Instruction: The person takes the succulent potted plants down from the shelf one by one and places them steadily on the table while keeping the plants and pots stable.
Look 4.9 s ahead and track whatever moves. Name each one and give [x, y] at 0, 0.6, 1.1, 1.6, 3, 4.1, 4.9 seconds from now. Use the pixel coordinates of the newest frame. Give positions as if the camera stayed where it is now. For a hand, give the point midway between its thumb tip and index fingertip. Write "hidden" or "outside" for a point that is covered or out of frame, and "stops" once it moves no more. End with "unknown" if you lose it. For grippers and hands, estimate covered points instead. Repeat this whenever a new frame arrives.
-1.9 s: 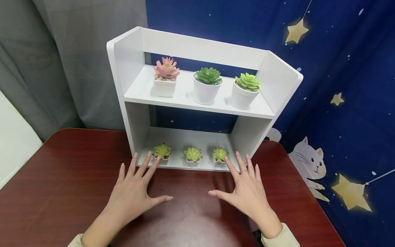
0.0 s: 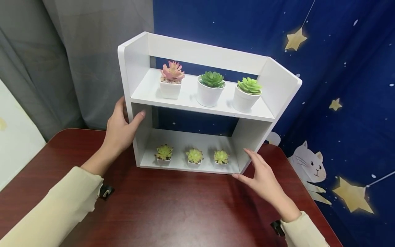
light green succulent in round white pot: [247, 95] [247, 95] [247, 95] [247, 95] [247, 94] [254, 94] [252, 125]
right hand: [236, 162] [238, 156] [249, 142] [256, 126] [240, 90] [246, 90] [243, 122]

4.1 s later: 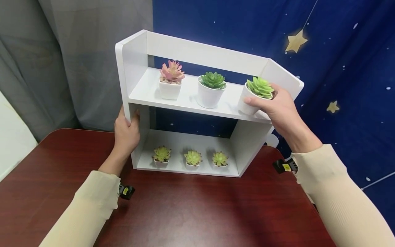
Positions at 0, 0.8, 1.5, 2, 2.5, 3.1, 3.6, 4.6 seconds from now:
light green succulent in round white pot: [256, 95] [253, 127] [246, 152] [241, 167] [238, 176] [237, 179] [236, 180] [238, 183]
right hand: [247, 92] [244, 124] [238, 151] [232, 167] [230, 175] [229, 178] [229, 179] [235, 162]

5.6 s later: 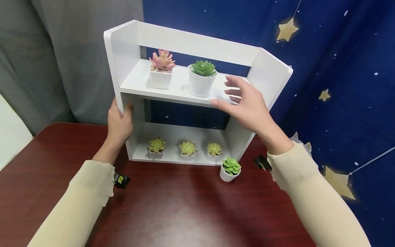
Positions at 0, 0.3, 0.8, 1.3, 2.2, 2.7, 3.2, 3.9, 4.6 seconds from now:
dark green succulent in round white pot: [202, 78] [202, 78] [202, 79] [203, 80] [206, 92] [203, 124] [204, 143] [199, 165] [201, 168]
right hand: [215, 89] [209, 81] [200, 75] [197, 80] [199, 92] [197, 126] [197, 147] [194, 167] [195, 170]

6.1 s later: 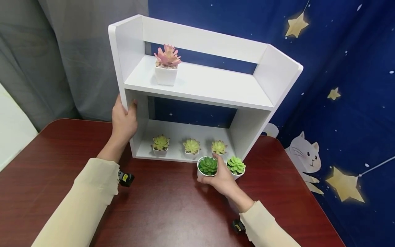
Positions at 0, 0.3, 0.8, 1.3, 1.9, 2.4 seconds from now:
right hand: [202, 166] [203, 162] [202, 151] [193, 126] [180, 89] [173, 75]

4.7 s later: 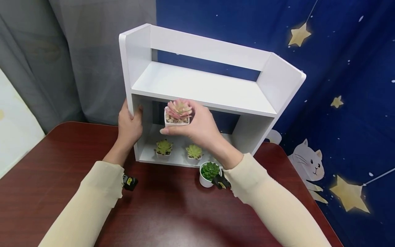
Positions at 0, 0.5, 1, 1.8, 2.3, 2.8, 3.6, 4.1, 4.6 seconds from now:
pink succulent in square white pot: [178, 115] [177, 137] [177, 152] [176, 167] [176, 169] stops
right hand: [164, 120] [165, 141] [166, 157] [166, 170] [167, 171] [168, 174] [168, 175] [167, 175] [168, 171]

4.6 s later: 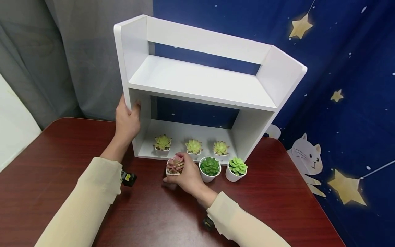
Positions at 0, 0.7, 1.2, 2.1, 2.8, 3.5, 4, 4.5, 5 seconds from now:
right hand: [166, 167] [172, 161] [186, 158] [213, 145] stops

